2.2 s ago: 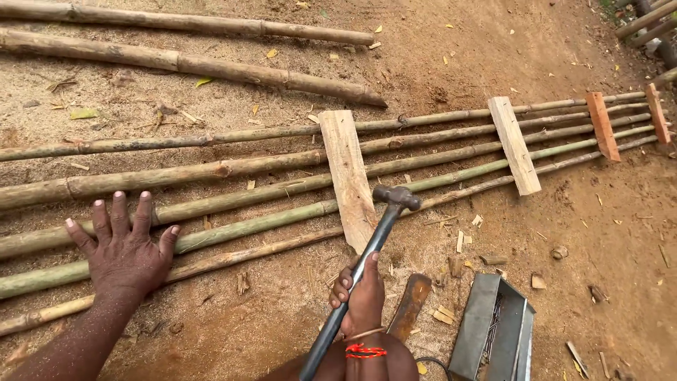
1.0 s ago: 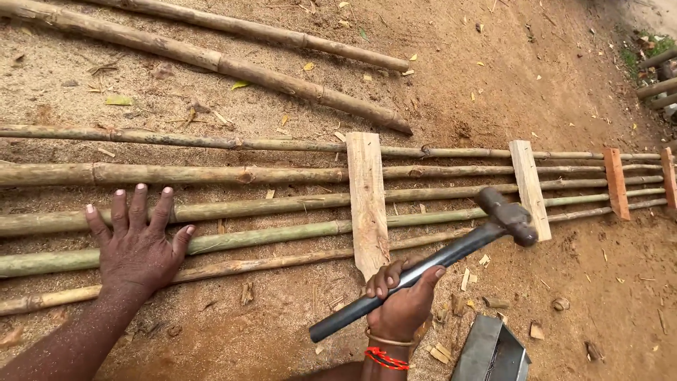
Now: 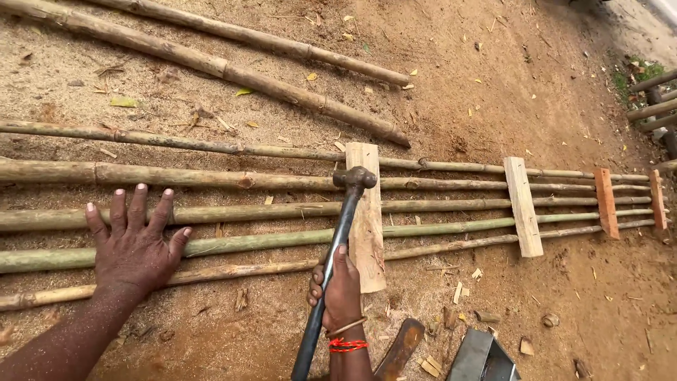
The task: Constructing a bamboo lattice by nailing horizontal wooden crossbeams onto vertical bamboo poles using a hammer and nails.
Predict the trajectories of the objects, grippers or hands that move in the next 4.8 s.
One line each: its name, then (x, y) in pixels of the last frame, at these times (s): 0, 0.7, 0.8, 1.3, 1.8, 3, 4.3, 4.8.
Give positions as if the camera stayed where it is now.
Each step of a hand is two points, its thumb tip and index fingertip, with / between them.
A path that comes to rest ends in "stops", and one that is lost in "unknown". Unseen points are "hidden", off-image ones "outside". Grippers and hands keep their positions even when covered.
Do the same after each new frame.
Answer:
ball-peen hammer: (334, 254) (342, 209) (367, 199) (387, 206) (375, 214) (311, 324) outside outside
right hand: (345, 246)/(324, 260) (360, 202)/(336, 221) (384, 205)/(352, 214) (412, 197)/(382, 209) (385, 197)/(369, 217) (322, 323)/(300, 341) outside outside

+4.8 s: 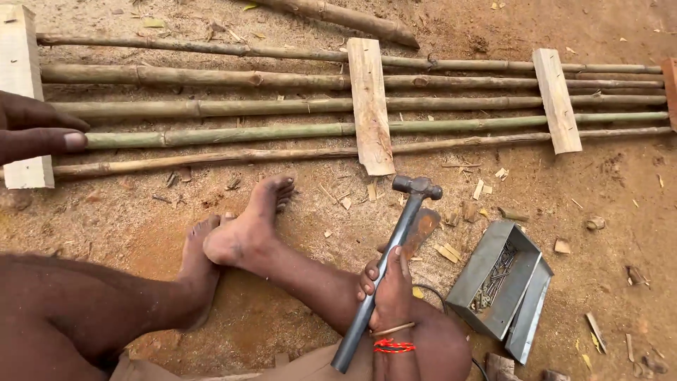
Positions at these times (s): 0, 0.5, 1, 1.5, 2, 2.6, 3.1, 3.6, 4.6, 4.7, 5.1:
ball-peen hammer: (386, 265) (410, 99) (408, 103) (396, 101) (383, 104) (403, 252) (385, 222) (353, 169) (424, 181) (411, 177) (432, 164)
bamboo lattice with wooden crossbeams: (370, 106) (370, 106) (370, 106) (370, 106) (370, 106) (382, 105) (392, 112) (287, 89) (378, 111) stops
left hand: (104, 142)/(94, 131) (193, 136)/(177, 86) (187, 137)/(175, 91) (190, 139)/(178, 93) (220, 129)/(216, 93) (244, 166)/(240, 120) (229, 163)/(222, 123) (297, 197)/(284, 138) (192, 133)/(179, 89) (192, 133)/(181, 87) (192, 136)/(179, 92)
right hand: (403, 247)/(382, 249) (416, 126)/(397, 135) (416, 128)/(395, 140) (392, 122)/(383, 139) (382, 126)/(376, 144) (399, 257)/(410, 270) (399, 137)/(401, 158) (100, 180)/(133, 173) (439, 205)/(425, 202) (419, 192)/(405, 191) (450, 196)/(422, 194)

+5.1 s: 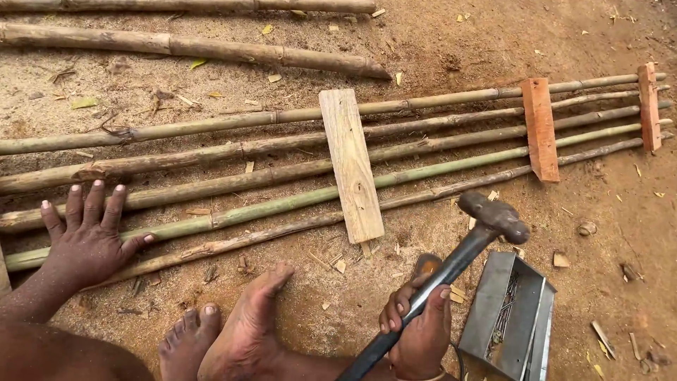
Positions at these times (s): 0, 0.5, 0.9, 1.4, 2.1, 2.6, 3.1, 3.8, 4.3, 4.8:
ball-peen hammer: (428, 291) (339, 282) (416, 259) (436, 242) (441, 193) (388, 178) (309, 226) (350, 184) (345, 170) (483, 82)
right hand: (446, 284)/(414, 279) (345, 277)/(326, 292) (446, 258)/(409, 258) (442, 253)/(414, 252) (466, 194)/(425, 195) (409, 175)/(384, 186) (320, 216)/(305, 236) (368, 158)/(350, 180) (345, 155)/(340, 172) (439, 103)/(421, 112)

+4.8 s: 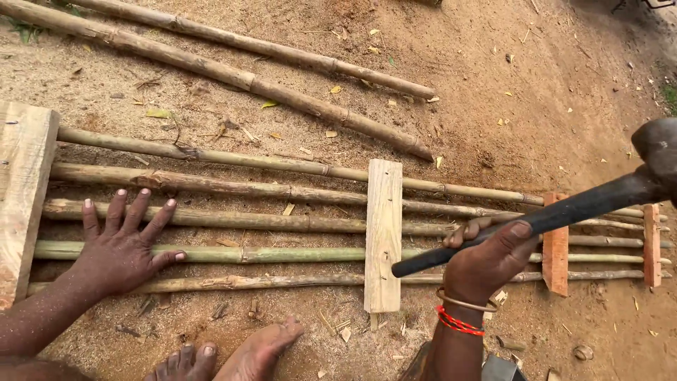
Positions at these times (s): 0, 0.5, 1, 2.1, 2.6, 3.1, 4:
ball-peen hammer: (550, 219) (347, 332) hidden outside outside (404, 361) (391, 357)
bamboo lattice with wooden crossbeams: (384, 229) (384, 229) (384, 229) (290, 221) (325, 227) stops
left hand: (176, 258)/(172, 202) (173, 255)/(167, 198) (185, 252)/(177, 215) (203, 377)/(197, 347) (218, 287)/(219, 221) (222, 308)/(232, 244) (217, 312)/(230, 250)
right hand: (505, 224)/(481, 222) (356, 340)/(340, 332) unknown

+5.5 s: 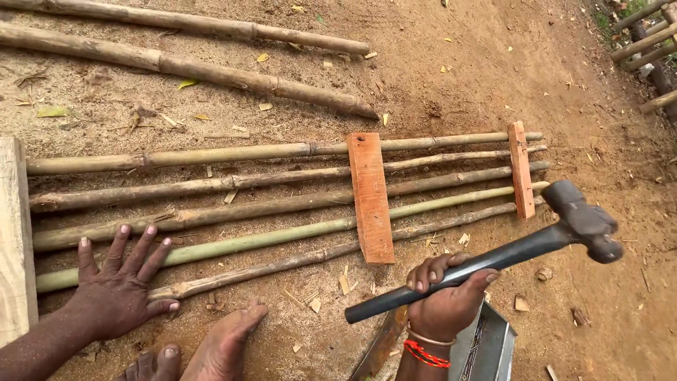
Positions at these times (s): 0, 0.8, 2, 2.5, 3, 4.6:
ball-peen hammer: (487, 261) (438, 227) (455, 218) (398, 232) (375, 207) hidden
bamboo lattice with wooden crossbeams: (280, 205) (280, 205) (280, 205) (280, 205) (280, 205) outside
left hand: (176, 305)/(173, 240) (179, 306)/(174, 238) (179, 304)/(170, 244) (180, 305)/(170, 246) (182, 305)/(171, 246) (88, 314)/(97, 250)
right hand: (491, 276)/(448, 263) (419, 227)/(392, 231) (443, 221)/(413, 222) (425, 224)/(392, 231) (400, 193)/(370, 205) unknown

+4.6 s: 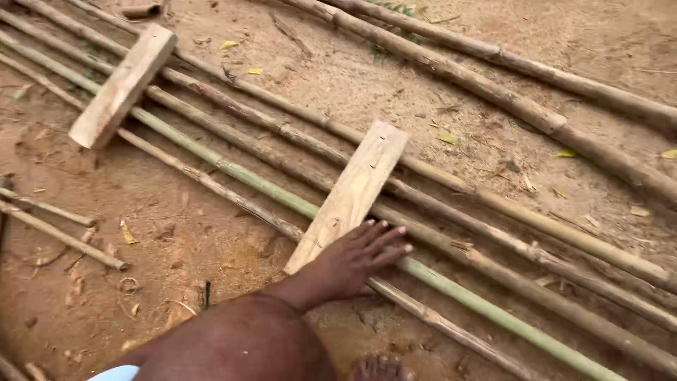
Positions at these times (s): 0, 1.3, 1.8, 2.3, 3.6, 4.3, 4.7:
bamboo lattice with wooden crossbeams: (347, 199) (507, 258) stops
left hand: (382, 293)/(421, 256) (474, 321)/(506, 265) (474, 318)/(508, 264) (472, 318)/(507, 265) (469, 317)/(501, 266) (466, 313)/(496, 263) (467, 316)/(498, 268)

